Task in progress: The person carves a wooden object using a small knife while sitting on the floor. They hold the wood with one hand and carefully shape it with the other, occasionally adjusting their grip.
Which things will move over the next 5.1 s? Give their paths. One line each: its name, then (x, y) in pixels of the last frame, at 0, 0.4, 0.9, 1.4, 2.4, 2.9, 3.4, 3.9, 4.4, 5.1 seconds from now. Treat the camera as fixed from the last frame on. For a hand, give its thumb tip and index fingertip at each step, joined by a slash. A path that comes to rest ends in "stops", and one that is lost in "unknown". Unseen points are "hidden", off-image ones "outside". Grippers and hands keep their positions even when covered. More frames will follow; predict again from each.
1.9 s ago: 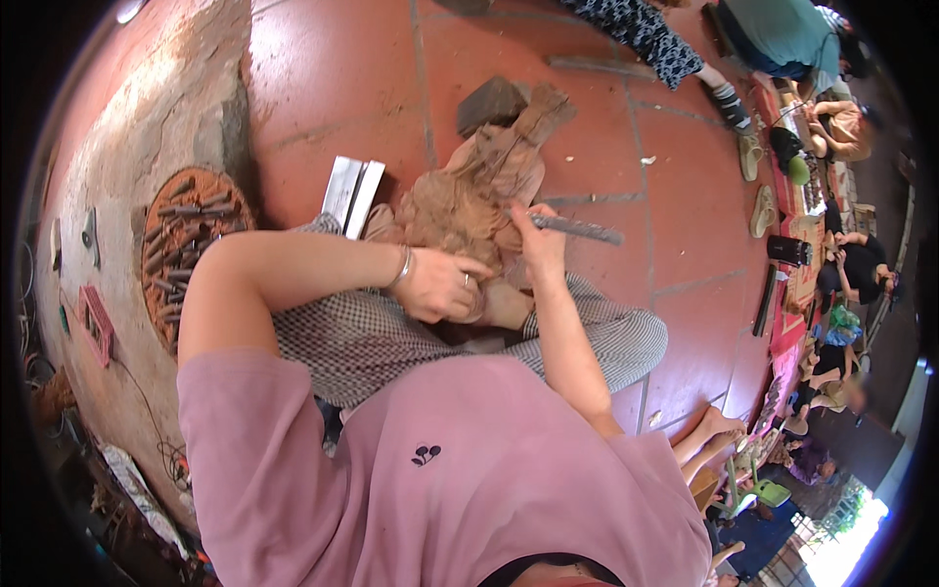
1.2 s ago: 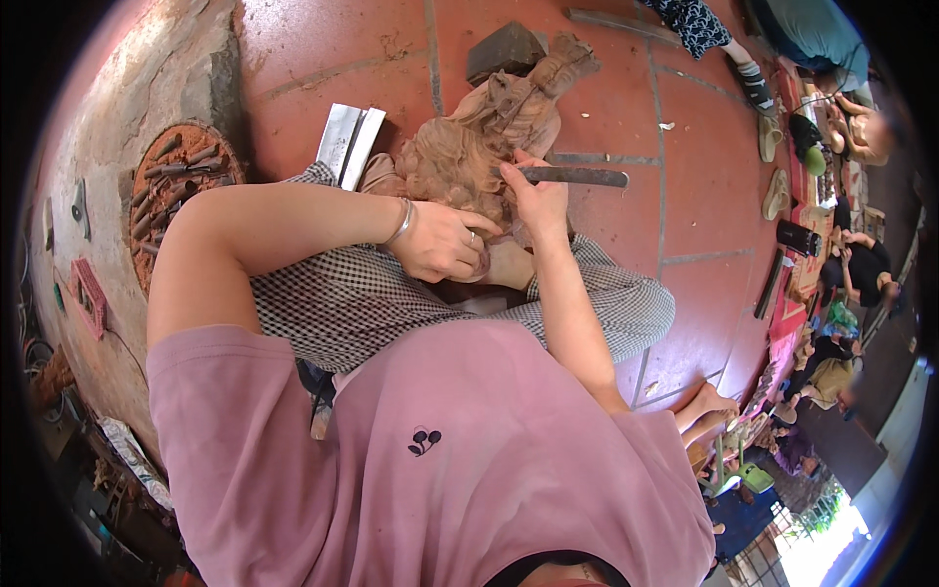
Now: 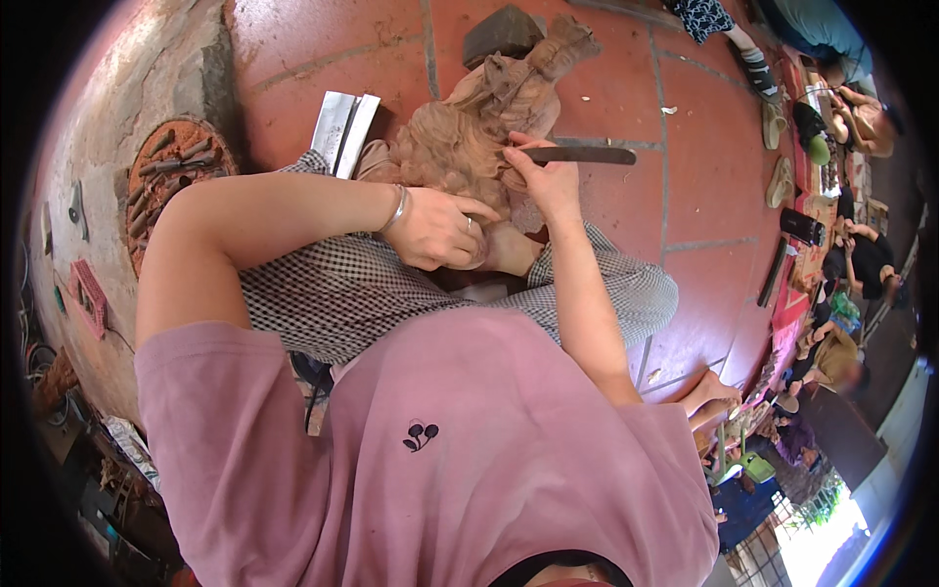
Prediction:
flat metal carving knife: (574, 154) (585, 160) (581, 160) (590, 158) (591, 150) (587, 183) (599, 177) (605, 172) (590, 158) (612, 183)
right hand: (507, 151)/(514, 153) (527, 155)/(533, 155) (524, 153)/(528, 151) (523, 151)/(525, 150) (532, 146)/(535, 151) (530, 173)/(533, 178) (542, 171)/(538, 177) (544, 166)/(539, 171) (534, 167)/(538, 172) (563, 169)/(555, 173)

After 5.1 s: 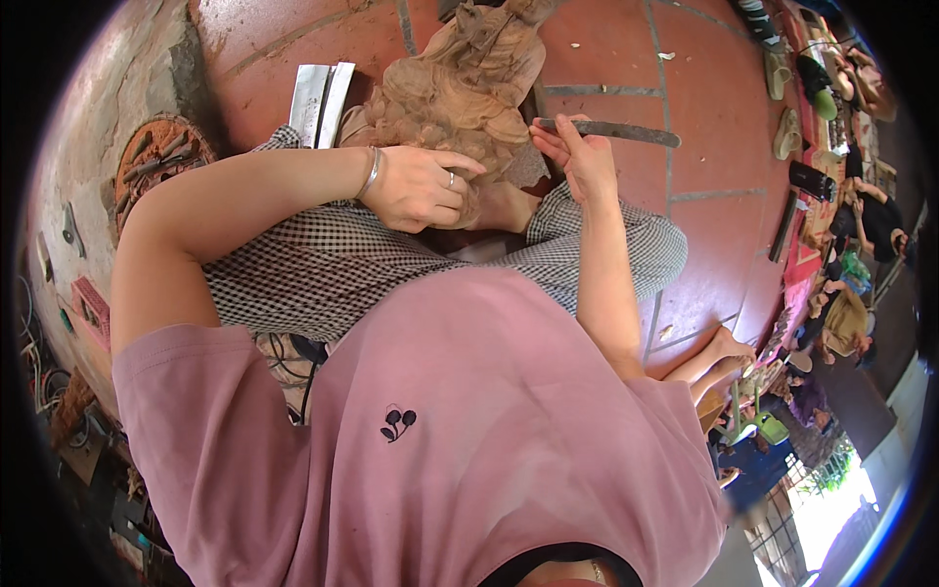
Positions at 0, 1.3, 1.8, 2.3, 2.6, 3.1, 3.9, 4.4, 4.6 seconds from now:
flat metal carving knife: (609, 129) (583, 101) (587, 95) (571, 90) (612, 104) (570, 75) (582, 118) (583, 135) (570, 135)
right hand: (555, 116)/(547, 122) (529, 117)/(525, 122) (525, 115)/(524, 119) (517, 122)/(522, 127) (534, 111)/(535, 114) (515, 118)/(517, 111) (515, 120)/(519, 114) (516, 129)/(527, 130) (515, 127)/(526, 129)

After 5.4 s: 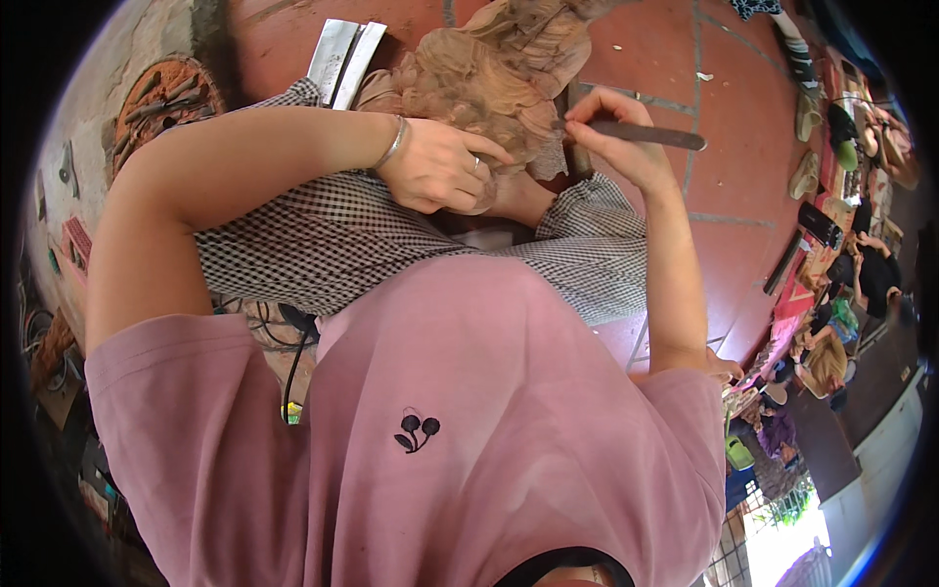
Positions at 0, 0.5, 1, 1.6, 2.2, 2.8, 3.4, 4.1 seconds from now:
flat metal carving knife: (634, 132) (578, 44) (572, 45) (561, 49) (626, 92) (619, 115) (624, 126) (618, 128)
carved wooden statue: (484, 78) (471, 82) (467, 90) (467, 88) (478, 83) stops
right hand: (568, 125)/(572, 118) (556, 110)/(547, 99) (542, 107)/(536, 93) (535, 105)/(532, 93) (551, 99)/(558, 95) (545, 114)/(557, 119) stops

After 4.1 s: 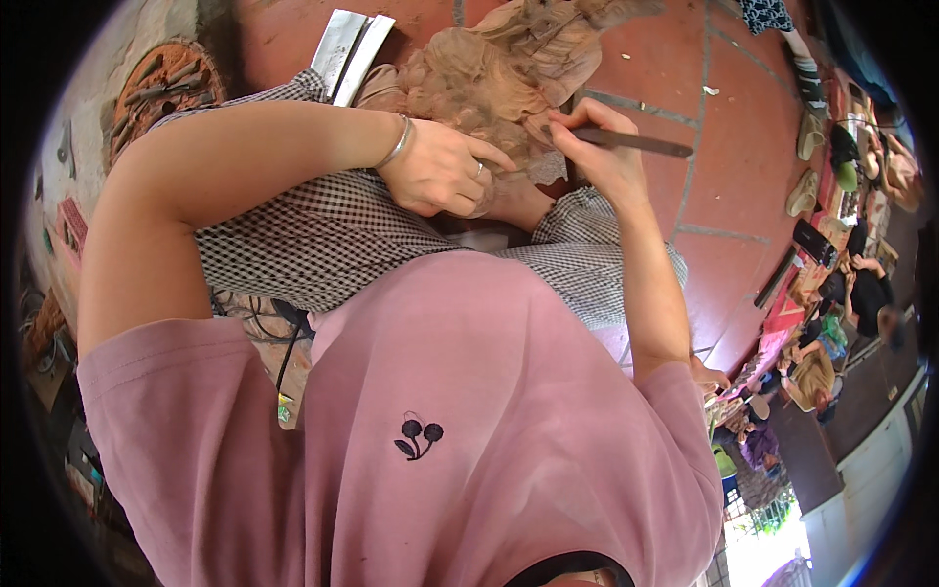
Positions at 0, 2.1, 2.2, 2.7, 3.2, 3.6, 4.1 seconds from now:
flat metal carving knife: (622, 139) (596, 186) (601, 178) (592, 181) (571, 171) (556, 161) (566, 159)
carved wooden statue: (487, 81) (488, 84) (489, 84) (488, 80) (512, 62) stops
right hand: (553, 127)/(563, 132) (546, 144)/(556, 140) (546, 142)/(557, 139) (546, 143)/(555, 141) (543, 149)/(548, 140) (532, 147)/(539, 138) (538, 146)/(551, 145)

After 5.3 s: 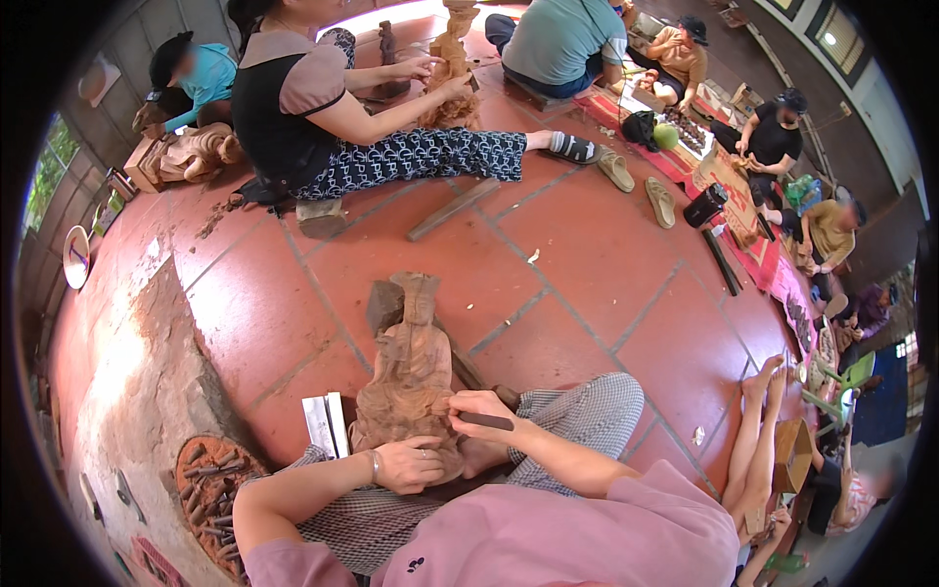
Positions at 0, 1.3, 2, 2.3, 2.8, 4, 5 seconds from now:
flat metal carving knife: (481, 420) (487, 419) (493, 400) (496, 397) (495, 403) (501, 397) (502, 392)

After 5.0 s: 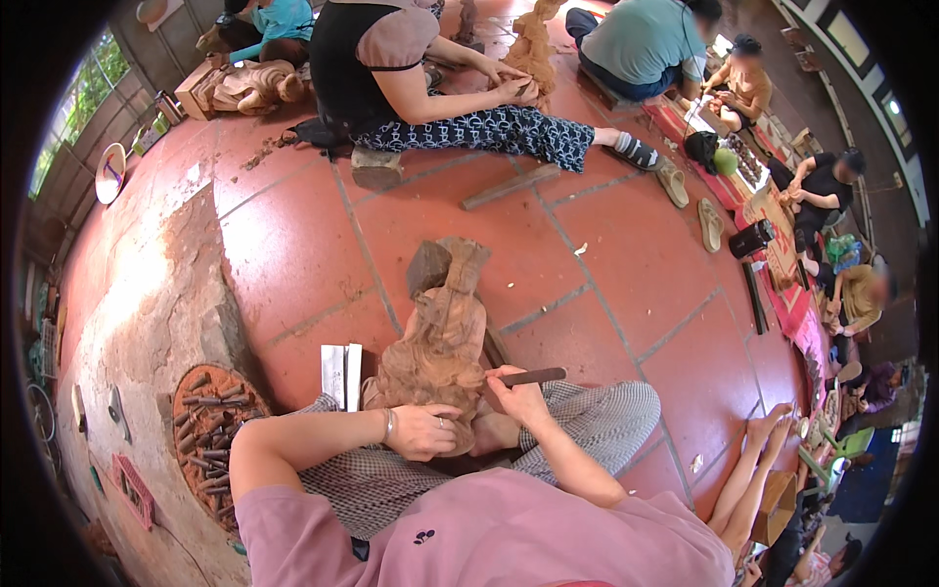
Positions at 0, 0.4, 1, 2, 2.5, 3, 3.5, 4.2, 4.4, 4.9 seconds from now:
flat metal carving knife: (528, 377) (547, 382) (549, 384) (526, 386) (504, 364) (438, 373) (440, 369) (440, 367) stops
right hand: (488, 380)/(491, 380) (503, 373)/(505, 377) (500, 382)/(502, 381) (482, 381)/(489, 378) (482, 382)/(481, 373) (465, 376)/(459, 371) (464, 383)/(460, 372) stops

